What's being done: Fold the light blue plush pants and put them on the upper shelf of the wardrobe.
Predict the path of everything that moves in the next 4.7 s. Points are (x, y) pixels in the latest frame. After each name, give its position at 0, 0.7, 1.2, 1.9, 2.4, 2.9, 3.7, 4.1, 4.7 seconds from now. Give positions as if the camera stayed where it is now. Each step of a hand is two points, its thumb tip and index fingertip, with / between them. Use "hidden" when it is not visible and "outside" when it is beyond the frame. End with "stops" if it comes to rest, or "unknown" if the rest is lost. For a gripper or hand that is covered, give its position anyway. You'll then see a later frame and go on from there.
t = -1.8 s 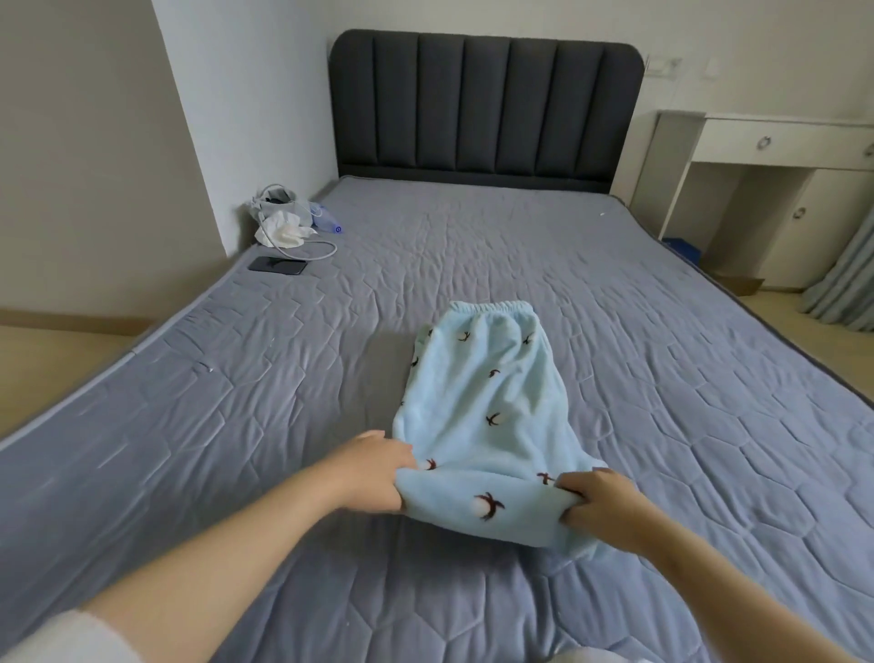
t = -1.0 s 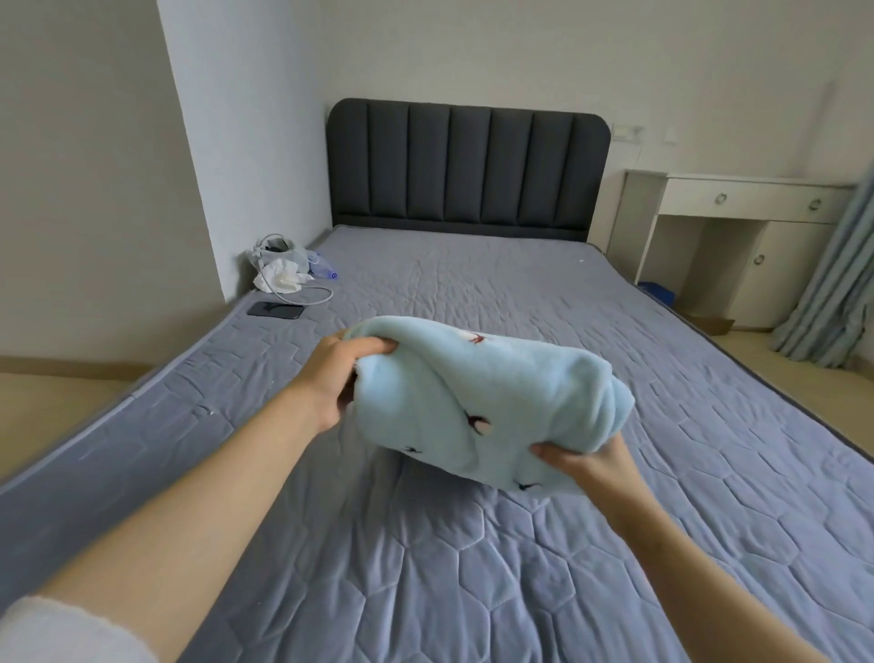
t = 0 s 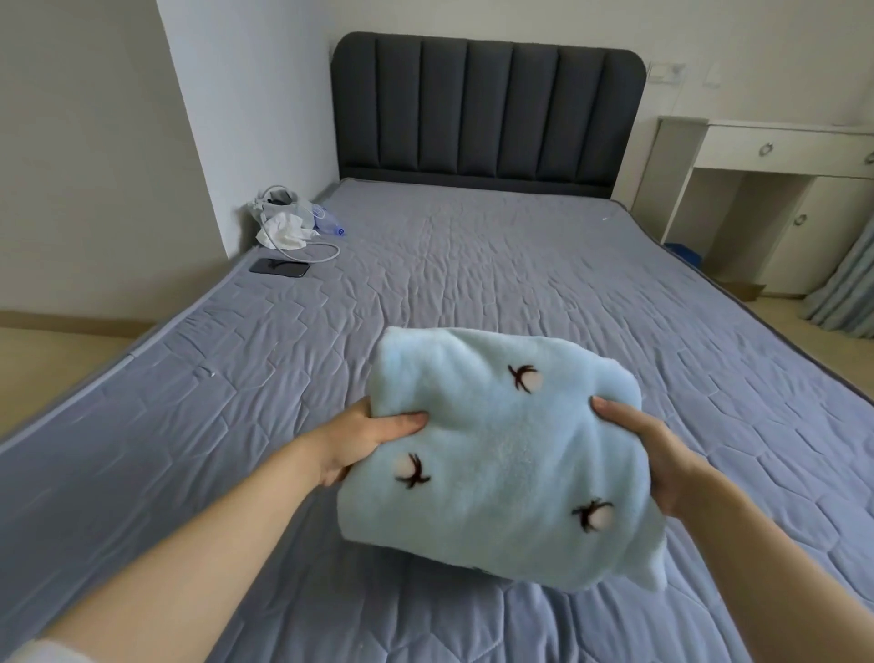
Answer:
light blue plush pants: (505, 454) (494, 488) (484, 481) (580, 202) outside hidden hidden hidden hidden
left hand: (426, 420)/(439, 413) (468, 474)/(457, 442) (438, 435)/(375, 432) (510, 157)/(524, 185) outside unknown
right hand: (579, 411)/(552, 425) (495, 479)/(509, 446) (522, 456)/(571, 448) (678, 149)/(628, 203) outside unknown

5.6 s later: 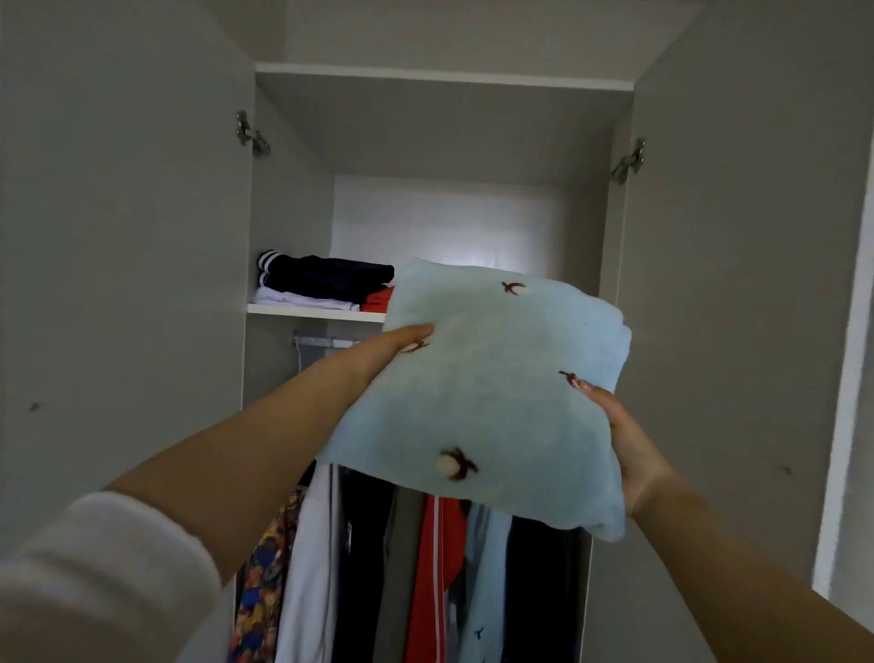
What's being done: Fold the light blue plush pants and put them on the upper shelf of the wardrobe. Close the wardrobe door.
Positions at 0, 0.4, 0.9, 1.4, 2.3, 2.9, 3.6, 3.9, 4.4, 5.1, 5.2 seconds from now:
light blue plush pants: (489, 390) (470, 293) (495, 260) (498, 306) (499, 306) (497, 312) (489, 301) stops
white wardrobe door with black knob: (116, 328) (116, 328) (116, 328) (116, 328) (116, 328) (116, 328) (116, 328) (116, 328) (116, 328) (12, 280) (6, 279)
left hand: (432, 330)/(442, 343) (423, 253)/(427, 267) (458, 230)/(459, 240) (452, 294)/(448, 292) (488, 268)/(486, 271) (476, 284)/(470, 289) (445, 317)/(443, 306) (413, 352)/(417, 338) (228, 303)/(238, 297) (55, 312)/(41, 270) (58, 321)/(57, 287)
right hand: (565, 386)/(533, 385) (523, 294)/(506, 287) (525, 256)/(514, 253) (536, 301)/(533, 305) (513, 265)/(511, 270) (509, 288)/(510, 294) (476, 341)/(483, 319) (439, 386)/(442, 378) (287, 338)/(283, 330) (137, 337)/(122, 329) (156, 347)/(139, 340)

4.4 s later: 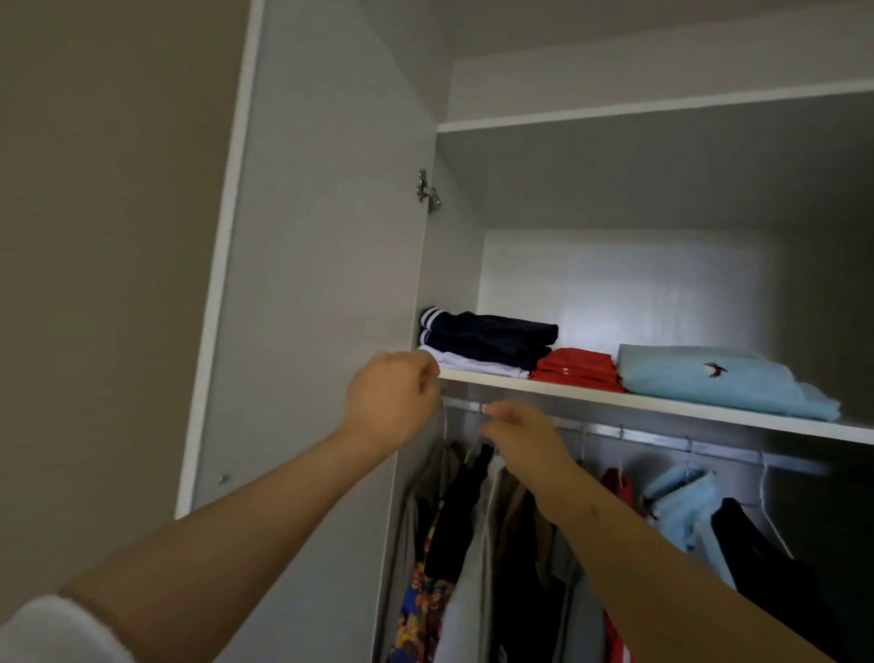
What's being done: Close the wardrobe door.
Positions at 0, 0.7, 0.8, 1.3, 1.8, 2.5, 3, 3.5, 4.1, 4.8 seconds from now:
white wardrobe door with black knob: (314, 342) (349, 356) (351, 356) (412, 331) (487, 399) (491, 391) (504, 390) (500, 427) stops
left hand: (422, 374)/(430, 366) (257, 375)/(251, 330) (258, 384)/(263, 349) (393, 418)/(371, 333) (593, 431)/(549, 363) (618, 426)/(588, 374) (617, 420)/(587, 370) (842, 428)/(834, 397) outside outside
right hand: (483, 421)/(478, 410) (325, 406)/(313, 398) (341, 419)/(328, 411) (465, 437)/(451, 431) (640, 484)/(627, 483) (692, 493)/(680, 488) (752, 510)/(736, 499) outside outside outside

